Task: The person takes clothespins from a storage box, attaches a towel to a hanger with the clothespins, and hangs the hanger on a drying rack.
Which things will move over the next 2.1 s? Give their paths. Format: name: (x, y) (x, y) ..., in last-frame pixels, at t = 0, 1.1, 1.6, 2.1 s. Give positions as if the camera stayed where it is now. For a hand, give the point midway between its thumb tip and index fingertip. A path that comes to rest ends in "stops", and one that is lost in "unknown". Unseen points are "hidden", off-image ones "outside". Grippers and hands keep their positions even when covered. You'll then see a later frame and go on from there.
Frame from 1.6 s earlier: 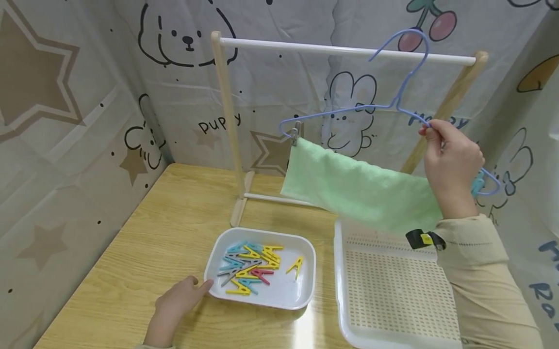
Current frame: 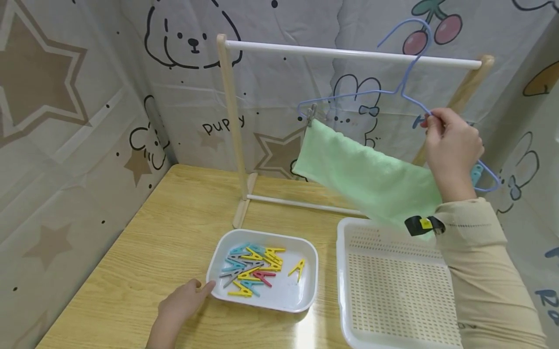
blue wire hanger: (399, 93) (382, 102) (376, 108) (372, 109)
light green towel: (374, 180) (366, 178) (363, 179) (357, 179)
teal clothespin: (476, 174) (454, 174) (446, 177) hidden
right hand: (419, 116) (396, 122) (391, 127) (390, 126)

